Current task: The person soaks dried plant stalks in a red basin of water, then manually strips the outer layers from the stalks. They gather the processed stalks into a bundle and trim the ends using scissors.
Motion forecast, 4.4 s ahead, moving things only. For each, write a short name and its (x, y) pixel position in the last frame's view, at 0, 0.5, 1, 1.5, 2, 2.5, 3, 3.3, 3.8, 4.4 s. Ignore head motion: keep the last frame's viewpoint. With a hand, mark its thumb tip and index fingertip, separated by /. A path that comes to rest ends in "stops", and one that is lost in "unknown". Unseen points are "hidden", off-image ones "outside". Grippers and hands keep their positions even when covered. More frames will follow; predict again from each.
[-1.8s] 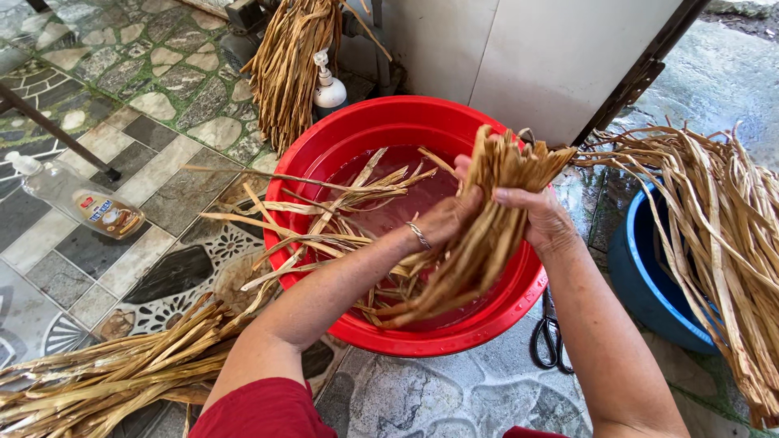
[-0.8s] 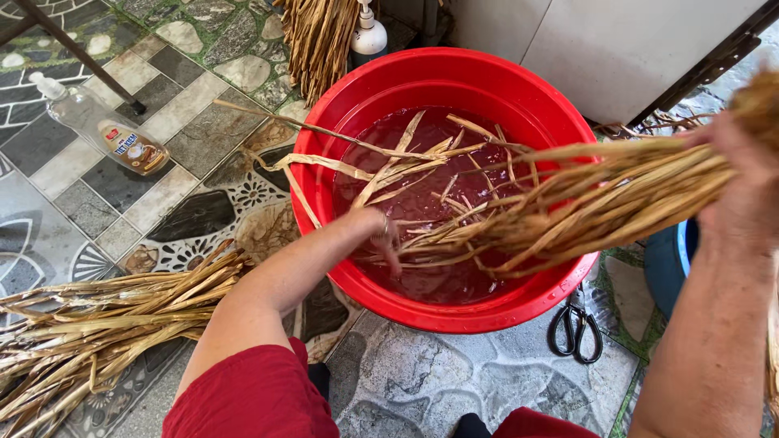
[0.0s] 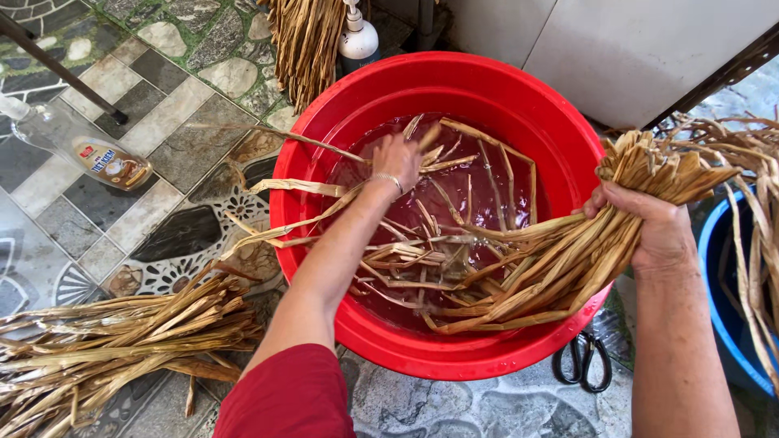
large bundle of wet stalks: (578, 249) (558, 259) (559, 259) (565, 260) (568, 260) (565, 256) (572, 256) (570, 259) (570, 263) (632, 218)
small bunch of loose stalks: (353, 189) (362, 184) (351, 179) (358, 179) (361, 179) (358, 188) (369, 179) (397, 179) (412, 170) (322, 127)
left hand: (419, 161)/(415, 161) (451, 160)/(449, 157) (409, 145)/(408, 140) (424, 164)/(427, 157) (432, 143)/(425, 140) (434, 156)/(434, 154) (436, 140)/(434, 134) (470, 102)/(458, 114) (430, 80)/(427, 76) outside
right hand: (613, 189)/(609, 179) (603, 190)/(596, 189) (607, 191)/(598, 186) (610, 190)/(600, 184) (611, 192)/(600, 185) (612, 191)/(603, 184) (617, 191)/(604, 181) (619, 191)/(600, 180) (620, 198)/(603, 182) (771, 162)/(764, 159)

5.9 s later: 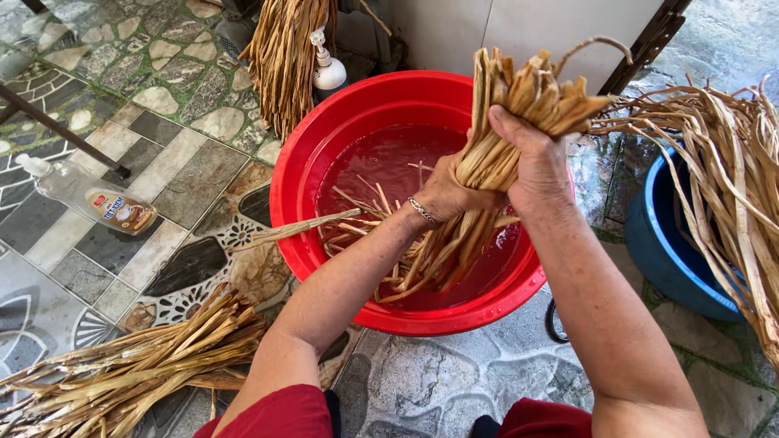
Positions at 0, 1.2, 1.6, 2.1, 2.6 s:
large bundle of wet stalks: (481, 183) (406, 173) (418, 192) (426, 192) (409, 183)
left hand: (499, 203)/(506, 160) (424, 177)/(436, 127) (439, 221)/(449, 172) (441, 219)/(440, 164) (427, 186)/(432, 139)
right hand: (495, 115)/(496, 100) (477, 174)/(473, 170) (501, 140)/(488, 125) (552, 97)/(541, 104) (585, 104)/(572, 108)

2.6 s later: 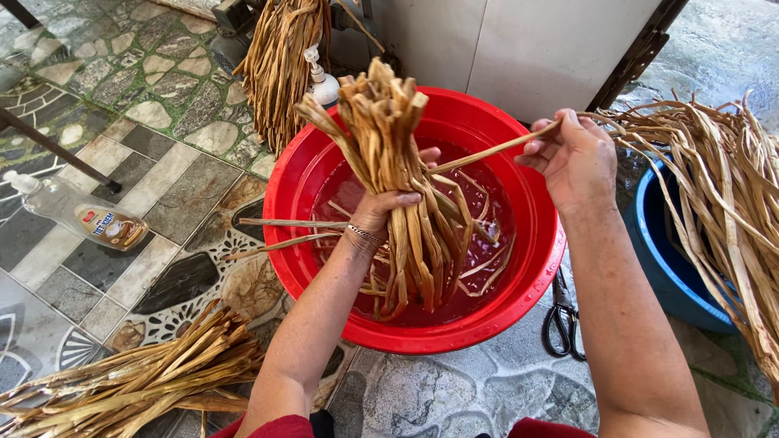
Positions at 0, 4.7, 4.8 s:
right hand: (573, 116)/(561, 120) (432, 214)/(442, 219) (434, 208)/(437, 206)

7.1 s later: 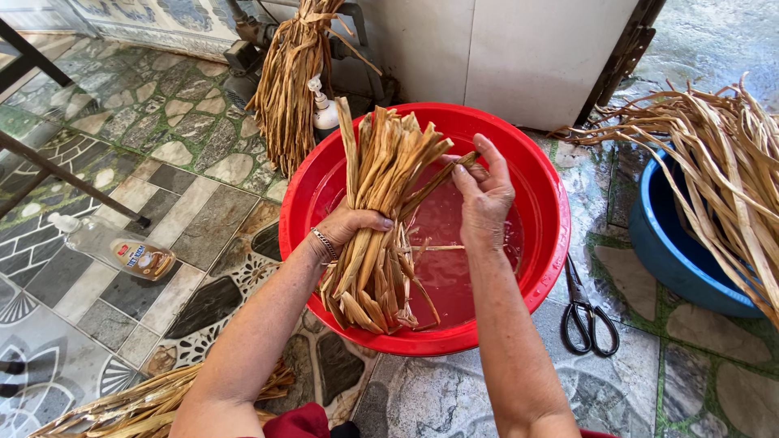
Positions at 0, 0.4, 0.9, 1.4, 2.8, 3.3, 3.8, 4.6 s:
large bundle of wet stalks: (377, 219) (416, 228) (469, 258) (466, 263) (461, 254) (441, 197) (420, 136) (373, 257)
black scissors: (582, 310) (582, 310) (582, 310) (551, 316) (573, 322) (558, 343) (562, 382) (562, 382)
left hand: (387, 225)/(392, 207) (431, 245)/(435, 224) (488, 270)/(496, 255) (482, 272)/(490, 255) (475, 263)/(479, 241) unknown
right hand: (457, 170)/(479, 136) (523, 161)/(532, 139) (599, 267)/(593, 259) (554, 344)/(571, 329) (572, 324)/(549, 323) (554, 366)/(571, 351) (580, 289)/(584, 285) (496, 274)/(492, 260)

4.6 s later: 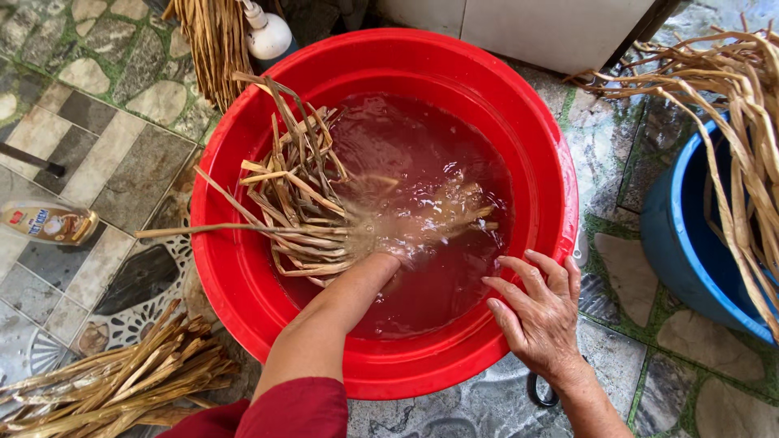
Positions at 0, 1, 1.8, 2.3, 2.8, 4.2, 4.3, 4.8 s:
large bundle of wet stalks: (353, 225) (368, 262) (341, 294) (347, 312) (363, 301) (351, 311) (354, 309) (357, 299)
left hand: (430, 234)/(422, 213) (427, 263)/(400, 188) (366, 258)/(355, 157) (363, 275)/(360, 163) (407, 295)/(382, 197) (431, 271)/(420, 257) (429, 265)/(419, 258) (425, 246)/(410, 243)
right hand: (491, 301)/(488, 279) (388, 219)/(406, 178) (356, 277)/(355, 214) (347, 269)/(357, 226) (348, 241)/(358, 202) (354, 223)/(366, 222) (359, 220)/(369, 221) (351, 203)/(367, 202)

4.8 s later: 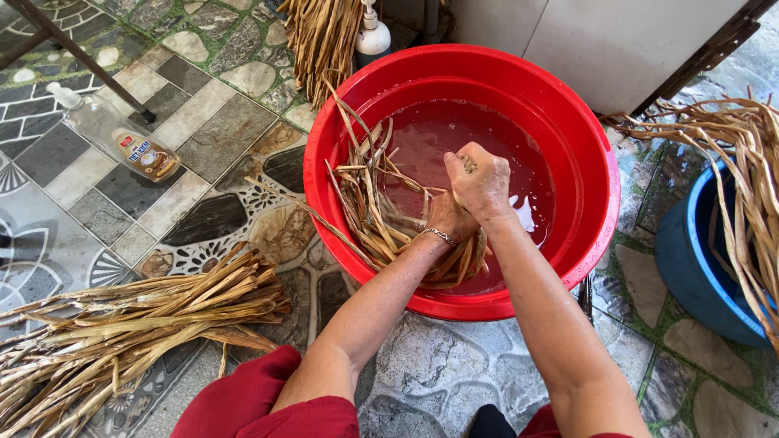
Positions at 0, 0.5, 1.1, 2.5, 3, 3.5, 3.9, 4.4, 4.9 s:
large bundle of wet stalks: (426, 243) (439, 172) (509, 152) (471, 170) (436, 153) (414, 131) (421, 129) (431, 144) (413, 102)
left hand: (487, 208)/(471, 208) (481, 129)/(471, 112) (485, 182)/(479, 103) (475, 202)/(467, 189) (457, 185)/(448, 175) (454, 147)/(442, 133) (457, 154)/(440, 132) (455, 158)/(447, 141) (429, 67)/(417, 61)
right hand: (448, 154)/(458, 157) (436, 212)/(459, 121) (496, 141)/(505, 114) (453, 154)/(465, 133) (462, 167)/(478, 129) (413, 225)/(455, 138) (410, 219)/(420, 177) (416, 210)/(424, 181) (405, 203)/(458, 114)

